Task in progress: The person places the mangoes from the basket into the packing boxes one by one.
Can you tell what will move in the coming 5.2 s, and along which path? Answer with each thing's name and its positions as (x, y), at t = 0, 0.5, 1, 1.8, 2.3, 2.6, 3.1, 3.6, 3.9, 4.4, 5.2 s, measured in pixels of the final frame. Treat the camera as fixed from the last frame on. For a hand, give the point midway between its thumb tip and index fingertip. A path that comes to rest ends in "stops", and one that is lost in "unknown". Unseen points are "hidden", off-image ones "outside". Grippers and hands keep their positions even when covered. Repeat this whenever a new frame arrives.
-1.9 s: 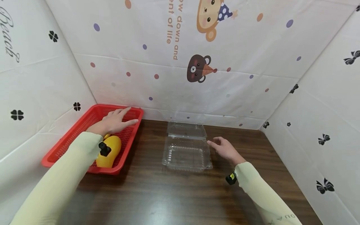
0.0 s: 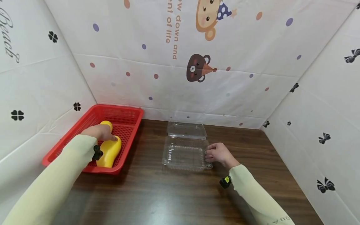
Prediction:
large yellow mango: (109, 152) (109, 152) (112, 152) (115, 150) (118, 149) (118, 144) (121, 133) (128, 125) (136, 124) (149, 124) (168, 133)

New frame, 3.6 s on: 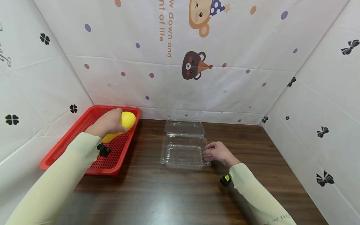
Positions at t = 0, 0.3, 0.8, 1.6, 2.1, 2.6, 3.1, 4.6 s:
large yellow mango: (120, 126) (127, 124) (141, 124) (163, 133) (173, 137) (181, 141) (182, 146) (182, 147)
left hand: (124, 125) (133, 123) (147, 124) (168, 132) (178, 137) (187, 142) (188, 147) (188, 148)

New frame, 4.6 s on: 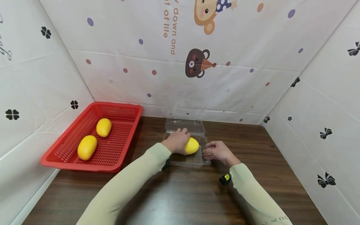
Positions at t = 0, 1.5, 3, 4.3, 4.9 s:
left hand: (190, 146) (171, 127) (125, 117) (105, 121) (105, 128)

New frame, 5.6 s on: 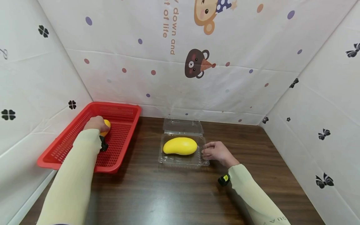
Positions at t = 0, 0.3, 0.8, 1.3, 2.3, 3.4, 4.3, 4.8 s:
small yellow mango: (104, 128) (105, 128) (110, 123) (124, 114) (158, 125) (177, 145) (179, 154) (178, 155)
left hand: (107, 131) (108, 131) (114, 125) (125, 117) (160, 126) (179, 146) (181, 155) (180, 156)

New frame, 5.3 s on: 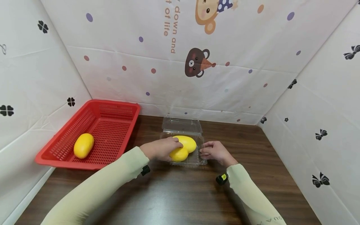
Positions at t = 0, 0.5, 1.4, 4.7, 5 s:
medium yellow mango: (84, 146) (84, 146) (84, 146) (88, 143) (93, 140)
left hand: (178, 155) (176, 158) (171, 155) (93, 142) (100, 134)

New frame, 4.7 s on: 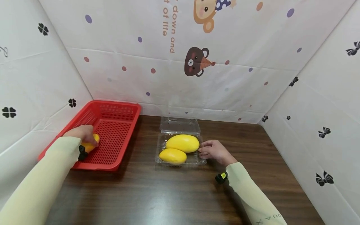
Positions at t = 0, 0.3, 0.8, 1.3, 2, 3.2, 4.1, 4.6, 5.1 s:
medium yellow mango: (89, 143) (94, 140) (104, 132) (113, 127) (132, 127) (167, 139) (186, 150) (192, 151) (192, 151)
left hand: (94, 142) (101, 135) (110, 127) (120, 125) (139, 124) (175, 134) (197, 145) (201, 146) (200, 147)

